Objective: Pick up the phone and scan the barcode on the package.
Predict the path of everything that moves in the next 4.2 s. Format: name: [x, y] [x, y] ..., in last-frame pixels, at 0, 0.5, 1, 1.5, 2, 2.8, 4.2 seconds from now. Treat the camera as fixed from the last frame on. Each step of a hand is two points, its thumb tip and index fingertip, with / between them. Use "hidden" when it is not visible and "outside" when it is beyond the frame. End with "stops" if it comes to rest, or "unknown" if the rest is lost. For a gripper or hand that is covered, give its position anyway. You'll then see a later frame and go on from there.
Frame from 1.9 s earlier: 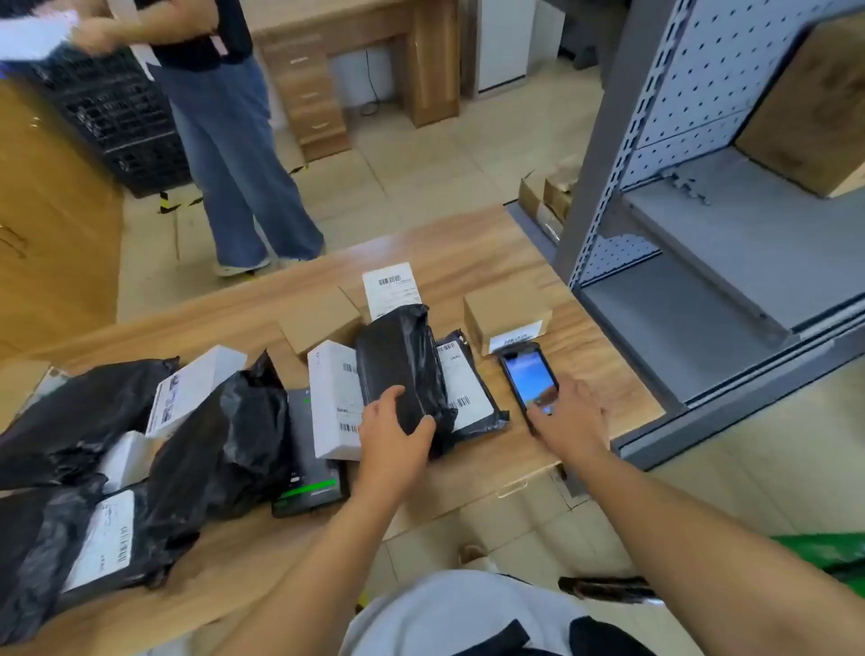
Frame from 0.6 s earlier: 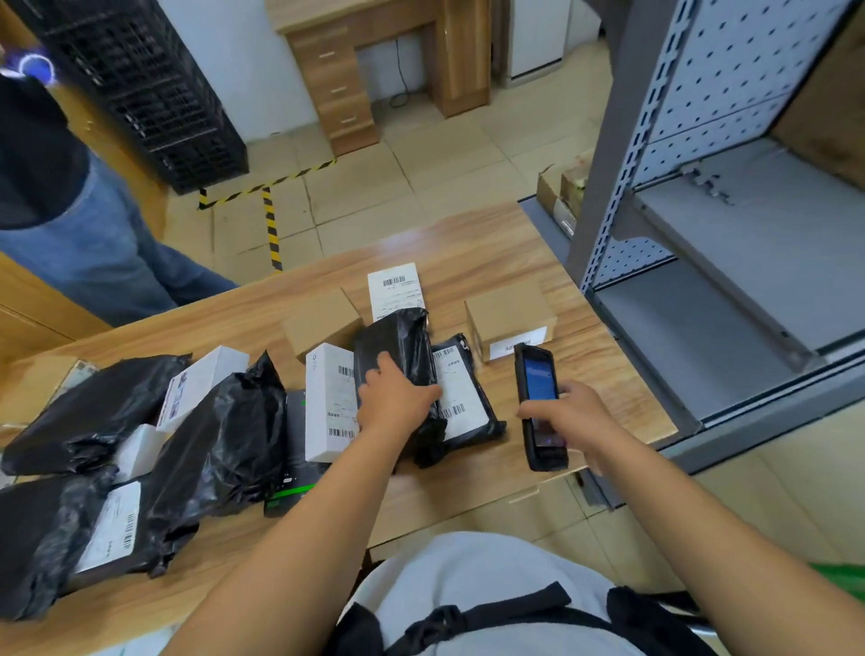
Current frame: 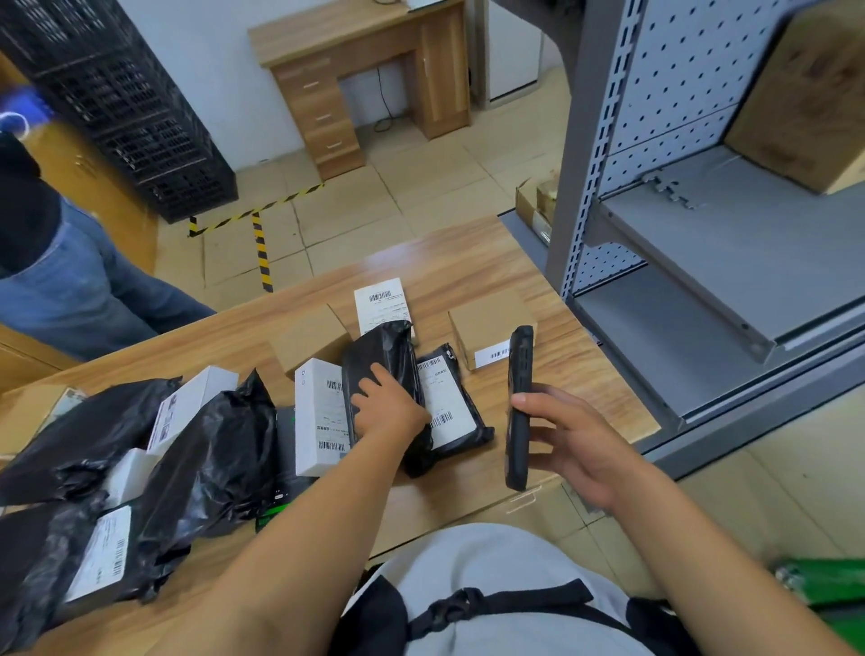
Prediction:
black handheld scanner phone: [519, 407] [511, 419] [480, 417] [501, 421] [550, 433] [570, 436] [491, 451]
thick black plastic package: [385, 385] [383, 385] [372, 414] [445, 404] [442, 413] [453, 421] [428, 395]
left hand: [424, 419]/[368, 365] [419, 408]/[361, 380] [354, 411]/[327, 404] [414, 423]/[411, 404] [473, 410]/[401, 385] [429, 452]/[458, 366] [460, 392]/[450, 381]
right hand: [509, 403]/[500, 398] [506, 414]/[495, 405] [473, 407]/[460, 404] [495, 407]/[481, 403] [538, 417]/[532, 409] [558, 419]/[555, 407] [469, 426]/[453, 428]

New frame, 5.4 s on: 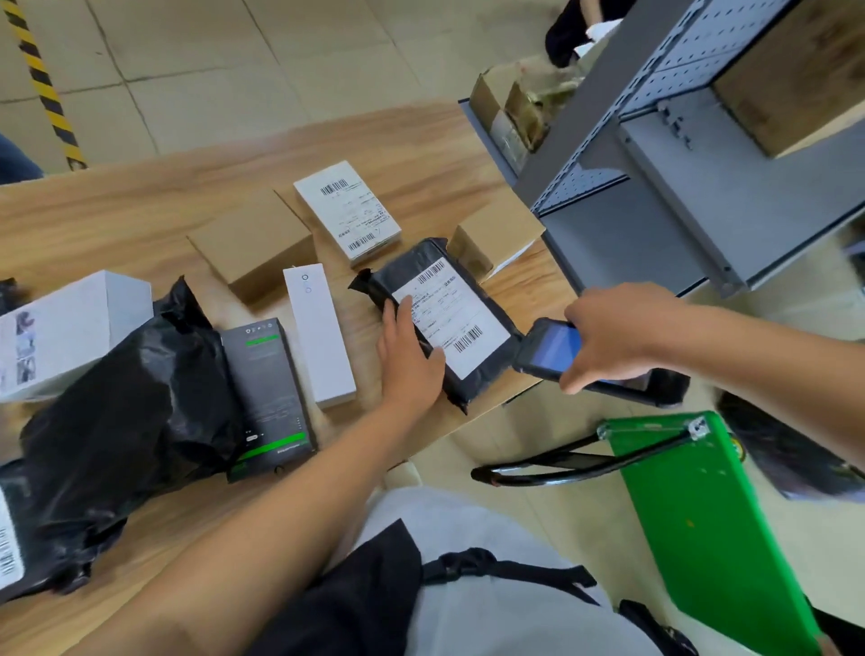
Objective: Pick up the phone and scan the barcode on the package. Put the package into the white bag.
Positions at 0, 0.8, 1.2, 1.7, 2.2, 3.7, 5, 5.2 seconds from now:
black handheld scanner phone: [588, 361] [632, 406] [612, 415] [596, 392] [573, 418] outside hidden hidden
thick black plastic package: [441, 322] [459, 331] [455, 335] [463, 327] [476, 372] outside outside outside
left hand: [434, 349]/[405, 297] [426, 346]/[422, 287] [417, 329]/[433, 284] [484, 383]/[430, 329] [488, 410]/[427, 366] outside outside outside
right hand: [562, 385]/[586, 348] [598, 421]/[634, 391] [596, 402]/[580, 377] [586, 370]/[582, 373] [563, 390]/[556, 397] outside unknown

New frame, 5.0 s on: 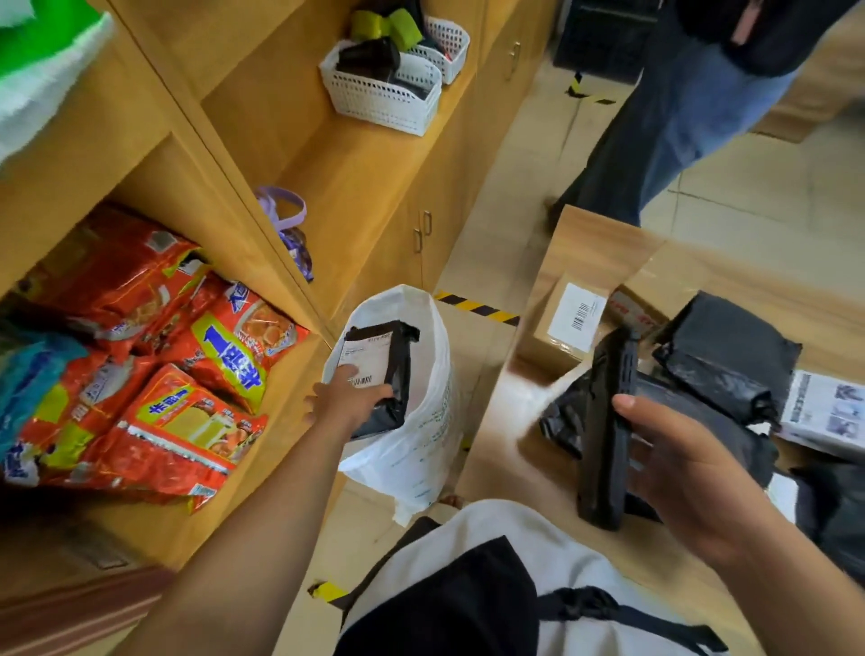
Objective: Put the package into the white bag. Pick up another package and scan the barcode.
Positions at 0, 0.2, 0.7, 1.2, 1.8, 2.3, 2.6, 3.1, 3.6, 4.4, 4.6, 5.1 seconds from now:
black handheld scanner phone: [607, 429] [614, 434] [637, 466] [706, 512] outside outside outside outside outside [747, 585] [724, 614] outside
thick black plastic package: [376, 376] [379, 376] [398, 398] hidden hidden hidden hidden hidden hidden hidden hidden hidden
wide black plastic package: [662, 440] [662, 440] [662, 440] [662, 440] [654, 448] [670, 451] [737, 464] [539, 474] [514, 458] [530, 443] [535, 441] [536, 439]
left hand: [394, 385]/[357, 368] [403, 393]/[370, 368] [409, 386]/[374, 365] [487, 363]/[497, 357] [635, 517]/[652, 491] [682, 499]/[685, 494] [732, 482]/[752, 490] [520, 460]/[521, 460] [500, 468]/[507, 458] [560, 506]/[562, 431] stops
right hand: [618, 410]/[586, 409] [627, 416]/[595, 413] [656, 456]/[628, 452] [720, 494]/[690, 477] outside outside outside outside outside [743, 566]/[717, 536] [704, 592]/[702, 552] outside/[724, 622]

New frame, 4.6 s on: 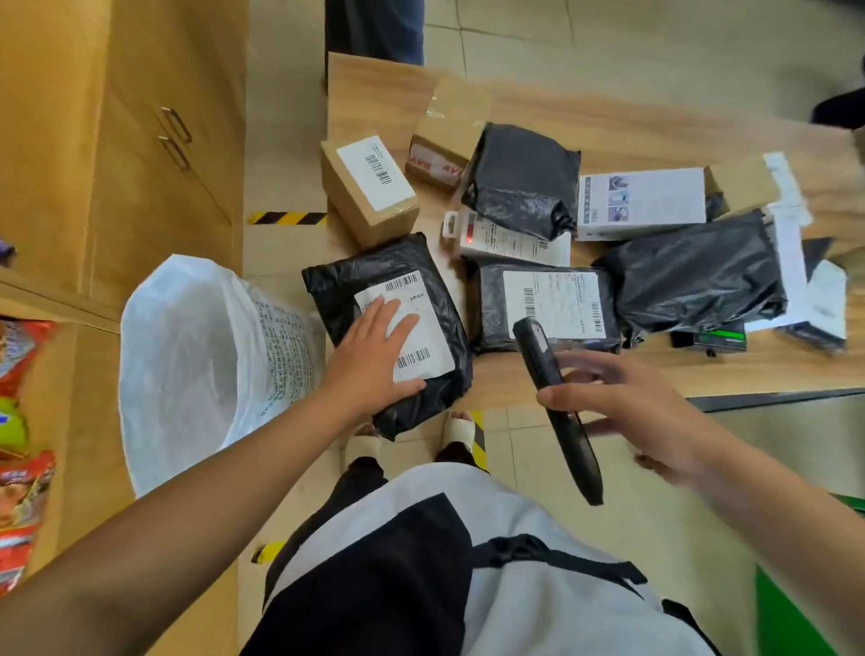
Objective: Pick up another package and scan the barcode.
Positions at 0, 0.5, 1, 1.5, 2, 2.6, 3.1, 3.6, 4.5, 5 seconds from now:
black handheld scanner phone: [558, 410] [574, 442] [605, 474] [649, 502] [630, 486] [613, 472] [570, 448] [525, 407] [457, 394] [488, 413]
wide black plastic package: [391, 331] [391, 330] [387, 329] [378, 337] [377, 337] [374, 328] [351, 325] [353, 332] [146, 385] [212, 387]
left hand: [425, 379]/[409, 310] [424, 379]/[408, 312] [419, 382]/[407, 315] [387, 391]/[399, 319] [387, 391]/[394, 319] [335, 358]/[389, 316] [396, 372]/[369, 308] [394, 380]/[363, 302] [215, 393]/[135, 355] [238, 367]/[189, 339]
right hand: [539, 402]/[534, 367] [537, 467]/[563, 412] [564, 495]/[608, 454] [603, 522]/[648, 477] [596, 512]/[631, 462] [570, 495]/[604, 437] [537, 430]/[559, 401] [515, 389]/[514, 368] [448, 389]/[454, 345] [484, 409]/[484, 362]

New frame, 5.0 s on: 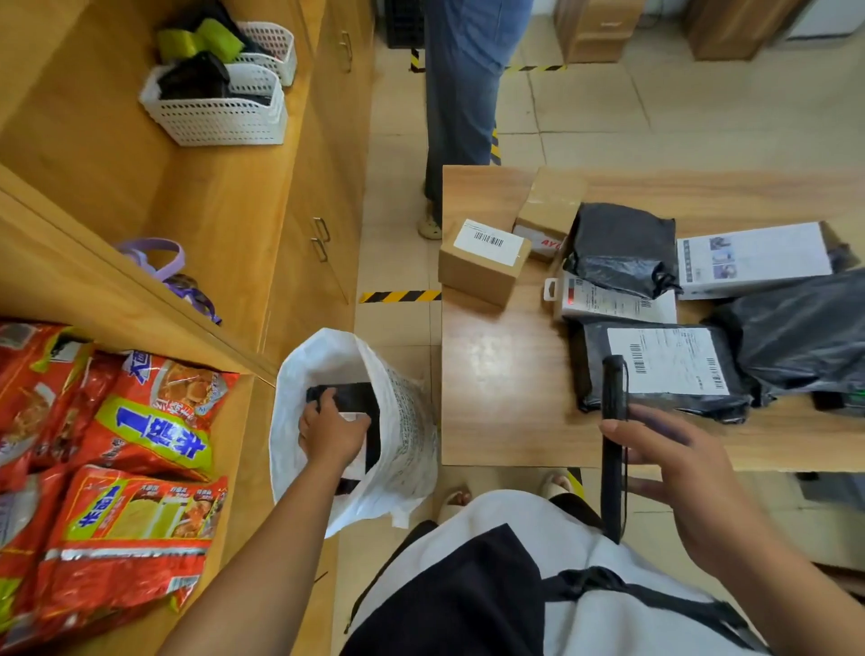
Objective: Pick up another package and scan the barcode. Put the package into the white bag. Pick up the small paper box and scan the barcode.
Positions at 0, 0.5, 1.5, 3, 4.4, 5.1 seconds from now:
black handheld scanner phone: [615, 448] [658, 473] [767, 508] [832, 507] [774, 515] [604, 442]
small cardboard box with barcode label: [482, 261] [482, 261] [506, 315] [606, 437] [480, 442] [315, 422]
left hand: [368, 414]/[331, 389] [452, 302]/[447, 260] [477, 320]/[493, 277] [616, 477]/[561, 431] [499, 469]/[436, 461] [342, 444]/[288, 440]
right hand: [614, 438]/[605, 403] [649, 456]/[646, 434] [754, 479]/[749, 460] [841, 546]/[771, 465] [756, 535]/[743, 496] [578, 436]/[571, 422]

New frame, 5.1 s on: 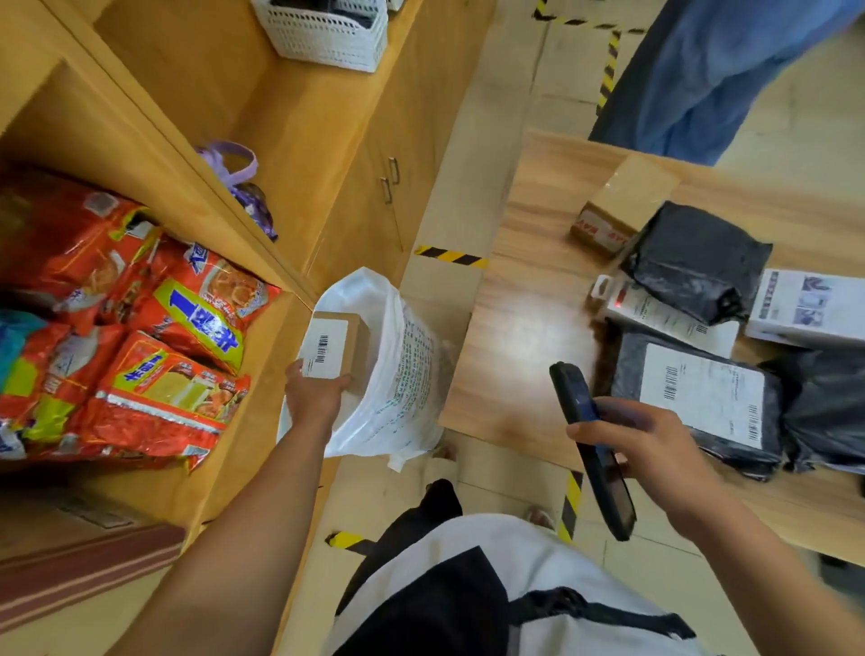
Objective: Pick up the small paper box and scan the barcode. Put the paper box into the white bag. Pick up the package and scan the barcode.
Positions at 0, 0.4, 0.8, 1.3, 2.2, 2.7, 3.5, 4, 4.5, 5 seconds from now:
black handheld scanner phone: [592, 450] [540, 405] [556, 400] [720, 519] outside outside outside [864, 583] [846, 526] [844, 542]
small cardboard box with barcode label: [334, 352] [354, 352] hidden hidden hidden hidden hidden hidden hidden hidden
narrow black plastic package: [696, 402] [696, 402] [696, 402] [696, 402] [688, 410] [604, 446] [547, 385] [604, 393] stops
left hand: [353, 378]/[308, 360] [355, 351]/[317, 342] [385, 326]/[374, 307] [589, 388]/[601, 351] [642, 439]/[677, 359] [586, 502]/[572, 409] [583, 413]/[518, 366] [617, 453]/[578, 390] stops
right hand: [567, 436]/[566, 422] [517, 385]/[526, 371] [536, 376]/[545, 365] [696, 489]/[706, 471] outside outside/[858, 547] [864, 581]/[826, 530] [837, 557]/[834, 522] [783, 525]/[834, 497] [779, 537]/[828, 513]

